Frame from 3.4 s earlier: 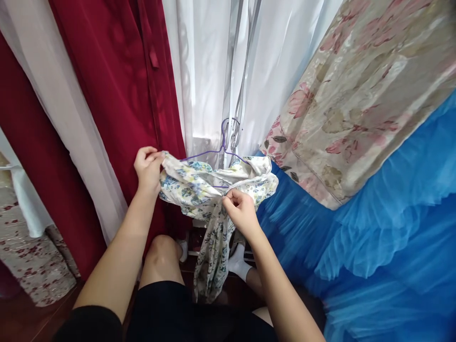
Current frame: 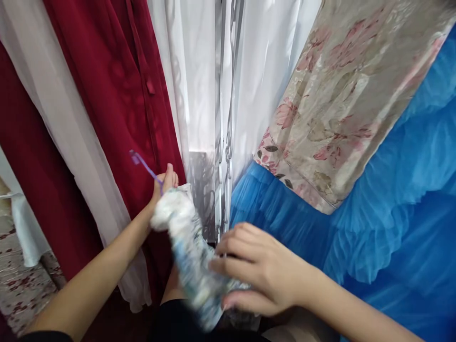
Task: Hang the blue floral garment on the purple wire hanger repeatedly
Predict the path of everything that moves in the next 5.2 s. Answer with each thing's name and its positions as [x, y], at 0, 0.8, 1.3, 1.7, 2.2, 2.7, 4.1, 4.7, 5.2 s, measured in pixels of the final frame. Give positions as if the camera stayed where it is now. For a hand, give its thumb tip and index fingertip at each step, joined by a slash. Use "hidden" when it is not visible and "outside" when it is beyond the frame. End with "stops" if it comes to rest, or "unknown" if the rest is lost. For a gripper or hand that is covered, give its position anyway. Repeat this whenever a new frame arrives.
blue floral garment: [226, 231] [218, 225] [234, 240] [226, 242] [225, 244] [234, 238] [233, 242] [227, 241] [222, 239]
purple wire hanger: [213, 166] [234, 164] [230, 182] stops
right hand: [224, 278]/[212, 258] [273, 195]/[275, 173] [281, 227]/[286, 214] [237, 258]/[236, 273] [249, 262]/[249, 278] [243, 271]/[246, 282] [247, 284]/[247, 293] [235, 188]/[234, 203] [234, 206]/[235, 213]

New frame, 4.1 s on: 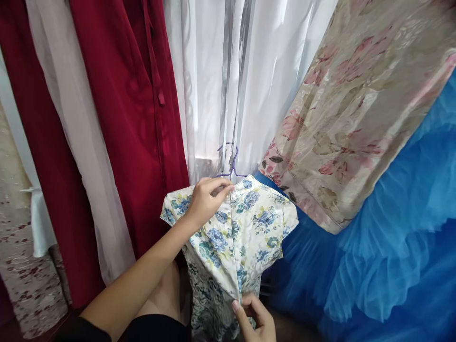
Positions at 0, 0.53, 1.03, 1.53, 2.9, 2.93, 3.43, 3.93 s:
blue floral garment: [227, 252] [218, 251] [215, 248] [229, 246] [241, 316] [240, 314] [204, 242] [201, 247]
left hand: [233, 187]/[234, 189] [224, 202]/[236, 199] [209, 182]/[207, 176] [176, 213]/[169, 210] [183, 284]/[177, 286] [180, 276]/[174, 278] [178, 200]/[176, 202] [170, 202]/[165, 200]
right hand: [238, 299]/[239, 309] [232, 196]/[230, 211] [231, 214]/[232, 222] [231, 232]/[232, 243] [276, 296]/[274, 274] [273, 291]/[271, 266] [241, 211]/[242, 211] [237, 215]/[240, 216]

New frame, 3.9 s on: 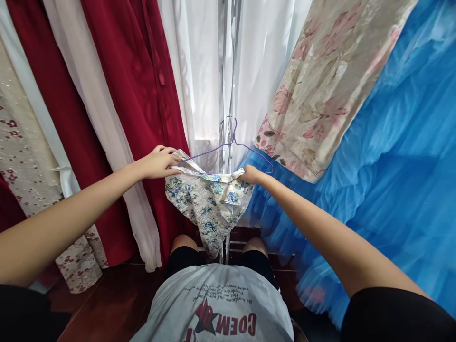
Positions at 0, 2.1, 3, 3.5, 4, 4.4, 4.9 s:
blue floral garment: [211, 204] [228, 204] [221, 203] [216, 202] [215, 205] [223, 206] [225, 196]
right hand: [238, 180]/[240, 181] [276, 162]/[264, 163] [230, 336]/[194, 248] [233, 256]/[218, 240] [221, 204]/[224, 211] [229, 214]/[230, 222] [233, 216]/[236, 216]

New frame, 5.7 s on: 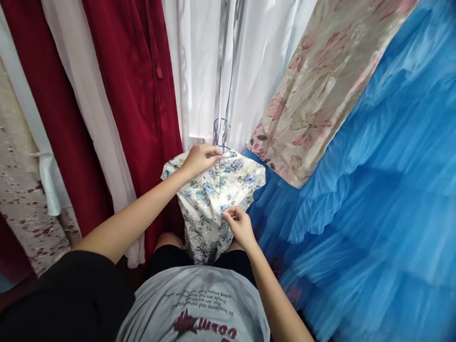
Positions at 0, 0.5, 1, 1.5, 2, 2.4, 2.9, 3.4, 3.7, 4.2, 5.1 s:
blue floral garment: [212, 199] [210, 199] [212, 187] [229, 192] [214, 217] [212, 230] [219, 230] [230, 235] [236, 228] [231, 205] [211, 192]
left hand: [224, 154]/[225, 153] [217, 157]/[227, 157] [166, 152]/[163, 149] [181, 187]/[184, 179] [183, 201]/[186, 202] [221, 187]/[223, 185] [224, 194]/[223, 188] [235, 194]/[234, 198] [237, 204]/[232, 207] [206, 195]/[194, 201] [173, 152]/[176, 151]
right hand: [225, 209]/[226, 212] [218, 157]/[218, 165] [218, 182]/[217, 187] [237, 194]/[237, 200] [220, 213]/[226, 218] [215, 204]/[221, 210] [231, 192]/[232, 203] [242, 197]/[236, 201] [247, 196]/[248, 195] [260, 159]/[261, 160] [245, 157]/[242, 159]

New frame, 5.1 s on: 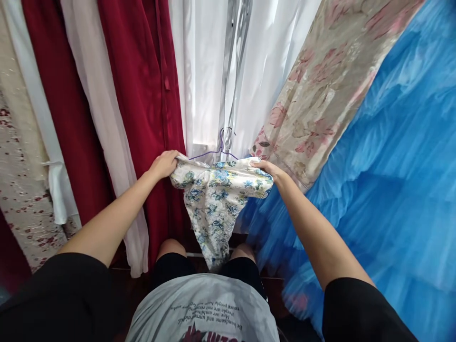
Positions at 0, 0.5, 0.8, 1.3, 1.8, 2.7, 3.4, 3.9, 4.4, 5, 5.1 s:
blue floral garment: [217, 199] [215, 208] [222, 205] [156, 243] [220, 195] [220, 205] [226, 203] stops
purple wire hanger: [221, 155] [221, 155] [221, 144] [174, 179] [242, 147] [239, 158] stops
left hand: [180, 161]/[182, 159] [187, 151]/[189, 156] [201, 153]/[196, 158] [206, 146]/[208, 167] unknown
right hand: [250, 165]/[247, 166] [263, 173]/[263, 179] [263, 152]/[262, 159] [217, 208]/[221, 168] [258, 174]/[263, 161] [218, 221]/[219, 228] [237, 222]/[243, 233] [233, 230]/[235, 231] [233, 231]/[236, 236] stops

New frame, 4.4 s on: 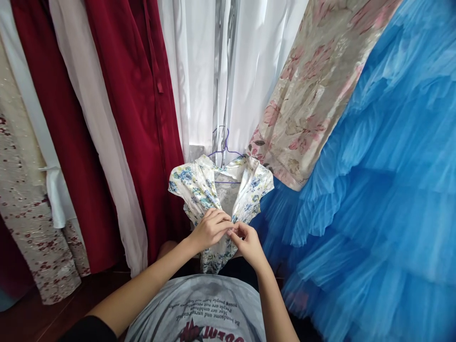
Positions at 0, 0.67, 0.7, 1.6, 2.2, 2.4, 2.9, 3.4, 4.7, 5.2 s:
blue floral garment: [221, 202] [221, 203] [220, 203] [218, 208] [220, 198] [219, 193] [236, 198] [238, 203] [244, 260] [209, 218]
left hand: [229, 226]/[235, 227] [228, 232]/[235, 234] [228, 228]/[235, 230] [222, 170]/[232, 167] [198, 148]/[194, 140] [179, 161]/[174, 156] [191, 194]/[195, 192] [207, 202]/[213, 203] unknown
right hand: [227, 232]/[231, 237] [228, 233]/[232, 238] [228, 233]/[232, 238] [228, 172]/[226, 180] [225, 179]/[230, 187] [224, 188]/[228, 195] [246, 195]/[247, 203] [256, 198]/[254, 207] [262, 254]/[258, 239] [241, 181]/[237, 175]

